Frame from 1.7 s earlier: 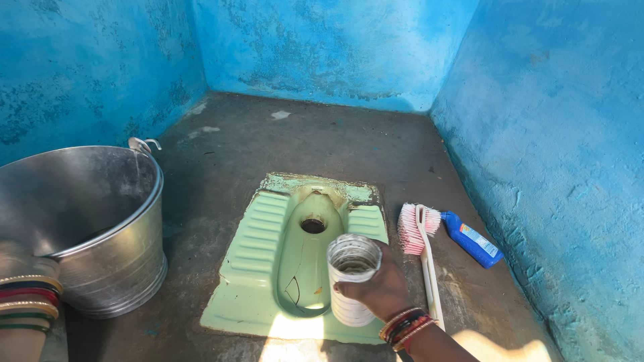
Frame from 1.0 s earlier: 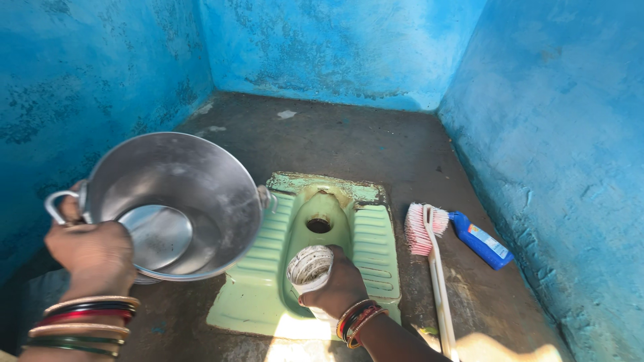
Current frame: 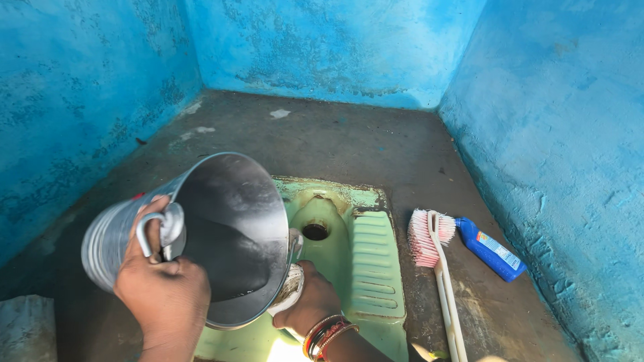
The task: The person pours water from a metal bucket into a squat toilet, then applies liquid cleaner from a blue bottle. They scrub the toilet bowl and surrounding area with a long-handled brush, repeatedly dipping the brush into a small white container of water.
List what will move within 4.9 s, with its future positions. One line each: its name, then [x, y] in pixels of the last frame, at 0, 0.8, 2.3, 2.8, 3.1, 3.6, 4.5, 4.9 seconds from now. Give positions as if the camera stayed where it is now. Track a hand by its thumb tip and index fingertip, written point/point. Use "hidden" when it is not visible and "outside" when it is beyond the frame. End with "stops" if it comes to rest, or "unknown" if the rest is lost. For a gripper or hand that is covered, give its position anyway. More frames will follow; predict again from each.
metal bucket: [196, 239] [225, 205] [95, 280] stops
white ribbed plastic container: [289, 290] [314, 283] [397, 290] [387, 336] [330, 332] [200, 281] [176, 344] [168, 350]
left hand: [168, 263]/[163, 208] [146, 230]/[121, 169] [384, 327]/[299, 249] outside/[368, 273] outside/[409, 277] [254, 276]/[156, 231] [208, 356]/[128, 316] [230, 338]/[129, 317]
right hand: [274, 323]/[298, 268] [292, 303]/[329, 252] [375, 299]/[412, 239] [420, 294]/[393, 294] [395, 292]/[380, 293] [320, 192]/[318, 210] outside/[471, 344] [466, 344]/[484, 304]

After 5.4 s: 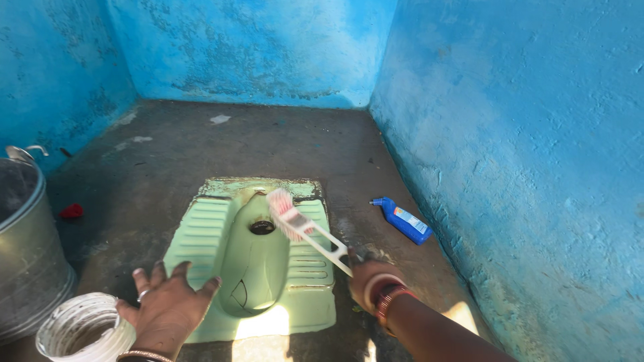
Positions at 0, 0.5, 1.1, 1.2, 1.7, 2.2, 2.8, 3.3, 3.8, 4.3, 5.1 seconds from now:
white long-handled brush with pink bristles: [316, 236] [321, 233] [363, 232] [359, 232] [355, 244] [341, 231] [314, 208] [323, 208] [311, 206] [294, 201] [221, 214]
blue cleaner bottle: [404, 221] [404, 221] [404, 221] [404, 221] [404, 221] [404, 221] [404, 221] [404, 221] [404, 220] [402, 216] [323, 222]
left hand: [215, 280]/[183, 263] [254, 258]/[232, 235] [275, 242]/[256, 225] [274, 242]/[254, 225] [280, 248]/[262, 232] [328, 256]/[311, 261] [304, 260]/[275, 241] [306, 267]/[281, 243] [292, 273]/[271, 248] [283, 272]/[259, 248] [240, 287]/[214, 259]
right hand: [356, 283]/[354, 258] [342, 272]/[353, 257] [368, 279]/[378, 269] [371, 284]/[382, 263] [363, 307]/[381, 271] [323, 298]/[343, 279] [358, 255]/[363, 246] [399, 243]/[418, 223] [412, 239]/[424, 226] [401, 244]/[407, 226] [333, 236]/[342, 213]

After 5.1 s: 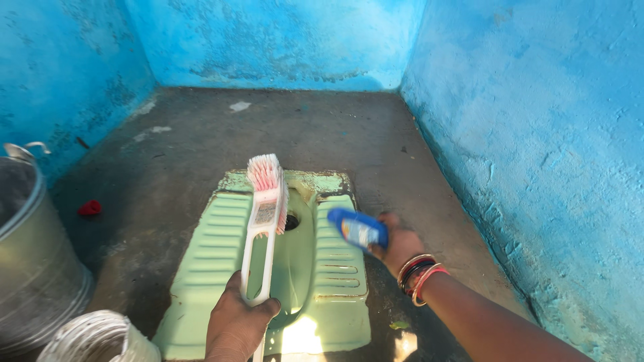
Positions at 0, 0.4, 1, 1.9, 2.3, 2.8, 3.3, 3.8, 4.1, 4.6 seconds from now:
white long-handled brush with pink bristles: [263, 233] [252, 240] [230, 236] [198, 249] [196, 250] [225, 252] [259, 247] [308, 256] [315, 267] [358, 269]
blue cleaner bottle: [359, 229] [353, 236] [312, 226] [248, 228] [245, 230] [274, 250] [349, 241] [444, 262] [457, 272] [457, 272]
left hand: [276, 306]/[246, 273] [264, 312]/[239, 280] [250, 308]/[221, 282] [228, 307]/[207, 288] [229, 317]/[198, 295] [249, 322]/[227, 293] [277, 319]/[250, 291] [331, 314]/[298, 297] [312, 298]/[307, 303] [353, 314]/[364, 321]
right hand: [372, 246]/[382, 220] [369, 245]/[369, 216] [328, 236]/[337, 207] [261, 249]/[268, 224] [262, 250]/[275, 224] [286, 261]/[303, 238] [363, 246]/[377, 237] [468, 272]/[491, 280] [400, 286]/[412, 269] [360, 288]/[358, 293]

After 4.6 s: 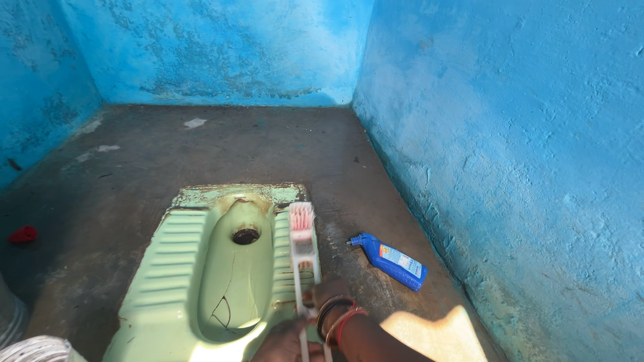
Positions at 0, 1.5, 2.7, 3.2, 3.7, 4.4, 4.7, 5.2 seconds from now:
white long-handled brush with pink bristles: [305, 266] [305, 262] [311, 260] [305, 260] [303, 255] [316, 254] [294, 271] [298, 260]
left hand: [300, 310]/[312, 316] [252, 309]/[244, 275] [258, 302]/[245, 278] [242, 299]/[230, 277] [241, 293]/[229, 273] [242, 290]/[232, 271] [234, 277]/[218, 248] [269, 279]/[266, 286]
right hand: [306, 284]/[306, 290] [318, 317]/[337, 278] [339, 325]/[345, 272] [342, 315]/[336, 263] [339, 315]/[338, 263] [339, 311]/[346, 264] [326, 334]/[333, 280] [292, 305]/[311, 288]

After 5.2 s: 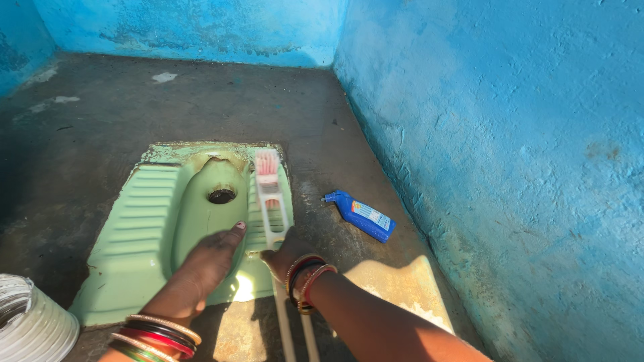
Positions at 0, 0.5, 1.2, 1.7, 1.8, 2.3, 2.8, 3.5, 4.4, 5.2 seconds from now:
white long-handled brush with pink bristles: [274, 213] [209, 263] [209, 240] [148, 221] [197, 220] [189, 213] [131, 191] [186, 205] [181, 198] [187, 196]
left hand: [243, 227]/[241, 237] [223, 233]/[229, 258] [269, 245]/[241, 271] [121, 166]/[131, 216] [104, 168]/[130, 216] [95, 168]/[120, 209] [113, 116]/[111, 183] [101, 174]/[108, 216] [137, 191]/[142, 229] [113, 197]/[122, 230]
right hand: [267, 255]/[286, 241] [216, 249]/[206, 267] [200, 226]/[190, 225] [124, 252]/[143, 221] [125, 251]/[142, 219] [117, 236]/[140, 204] [120, 222]/[144, 176] [119, 243]/[135, 219] [155, 229]/[159, 214] [140, 236]/[149, 216]

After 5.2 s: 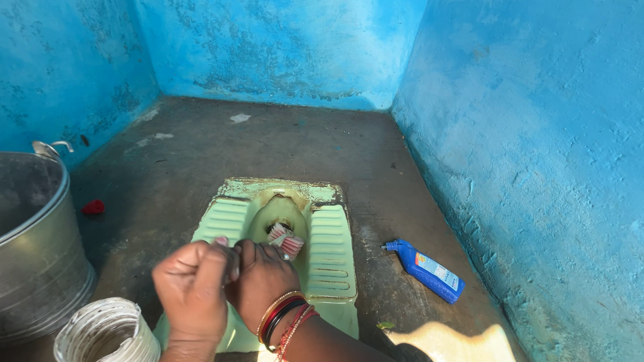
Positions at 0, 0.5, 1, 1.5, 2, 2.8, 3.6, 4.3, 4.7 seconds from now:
left hand: [222, 243]/[225, 275] [229, 247]/[230, 282] [238, 241]/[233, 277] [229, 240]/[230, 270] [227, 215]/[226, 250] [251, 236]/[245, 269] [234, 250]/[229, 277] [211, 245]/[201, 269] [239, 255]/[226, 282]
right hand: [231, 278]/[241, 259] [238, 284]/[242, 262] [239, 277]/[245, 257] [233, 275]/[240, 255] [227, 271]/[241, 247] [239, 268]/[243, 258] [239, 284]/[243, 256] [220, 288]/[230, 254] [233, 284]/[241, 252]

